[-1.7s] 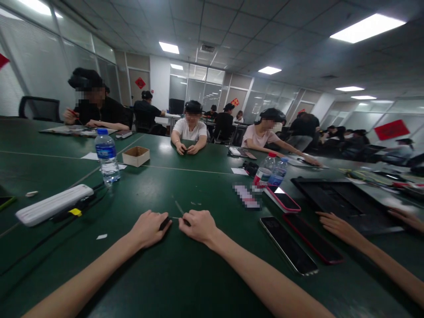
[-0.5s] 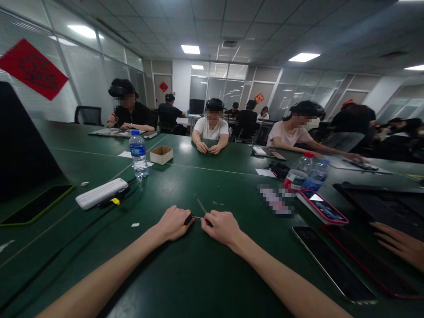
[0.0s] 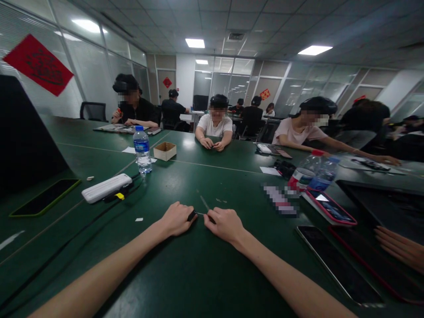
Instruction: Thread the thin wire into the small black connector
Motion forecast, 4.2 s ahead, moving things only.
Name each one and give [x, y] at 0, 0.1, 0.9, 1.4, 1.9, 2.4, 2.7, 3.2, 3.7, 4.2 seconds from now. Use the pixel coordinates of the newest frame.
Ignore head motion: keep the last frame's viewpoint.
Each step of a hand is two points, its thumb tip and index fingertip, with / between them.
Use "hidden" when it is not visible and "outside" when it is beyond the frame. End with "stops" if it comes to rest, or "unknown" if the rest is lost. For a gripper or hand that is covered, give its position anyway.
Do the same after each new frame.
thin metal wire with black grip: [205, 216] [205, 215] [206, 215] [205, 217] [205, 218] [205, 220] [178, 263] [187, 233] [203, 215] [204, 214]
right hand: [206, 216]/[210, 219] [206, 216]/[210, 219] [207, 216]/[211, 218] [207, 218]/[210, 220] [207, 219]/[208, 220] [208, 221]/[209, 222] [185, 262]/[192, 254] [190, 235]/[196, 234] [203, 216]/[206, 219] [204, 214]/[209, 219]

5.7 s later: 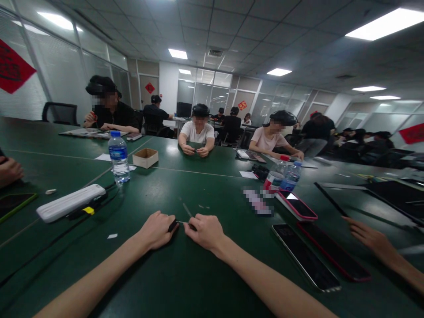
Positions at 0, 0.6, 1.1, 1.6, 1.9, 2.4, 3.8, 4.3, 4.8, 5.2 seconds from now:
small black connector: [172, 226] [170, 221] [168, 219] [163, 225] [163, 227] [164, 213] [178, 218] [179, 221] [178, 221] [178, 224]
thin metal wire with black grip: [187, 223] [185, 219] [183, 217] [178, 223] [179, 225] [183, 214] [193, 214] [193, 216] [191, 217] [193, 221]
left hand: [178, 223]/[172, 227] [177, 221]/[170, 224] [173, 220]/[167, 223] [168, 224]/[163, 228] [168, 226]/[162, 229] [172, 214]/[164, 220] [183, 215]/[177, 218] [185, 217]/[176, 220] [185, 218]/[176, 220] [185, 223]/[177, 223]
right hand: [186, 225]/[192, 225] [185, 221]/[190, 224] [181, 219]/[187, 223] [177, 226]/[184, 226] [177, 225]/[184, 227] [186, 216]/[184, 214] [195, 214]/[195, 216] [195, 215]/[194, 217] [193, 217]/[193, 218] [194, 222]/[194, 222]

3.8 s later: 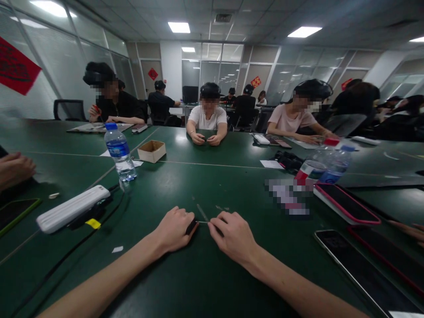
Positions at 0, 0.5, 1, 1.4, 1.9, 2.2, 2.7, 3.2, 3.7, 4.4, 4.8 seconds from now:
small black connector: [191, 227] [193, 231] [191, 232] [191, 236] [190, 241] [191, 234] stops
thin metal wire with black grip: [209, 223] [209, 226] [207, 230] [210, 234] [211, 236] [208, 230] [208, 228] [208, 231] [206, 233] [218, 229] [210, 233]
left hand: [197, 224]/[190, 226] [200, 227]/[189, 228] [199, 229]/[189, 229] [200, 236]/[190, 233] [201, 239]/[190, 236] [200, 234]/[189, 233] [197, 229]/[187, 231] [196, 231]/[187, 233] [196, 234]/[186, 235] stops
right hand: [212, 224]/[211, 225] [212, 226]/[211, 227] [210, 231]/[209, 230] [212, 237]/[211, 235] [212, 243]/[211, 240] [208, 234]/[208, 232] [208, 230]/[211, 231] [207, 233]/[210, 233] [206, 237]/[208, 233] [213, 232]/[216, 233] [208, 235]/[211, 234]

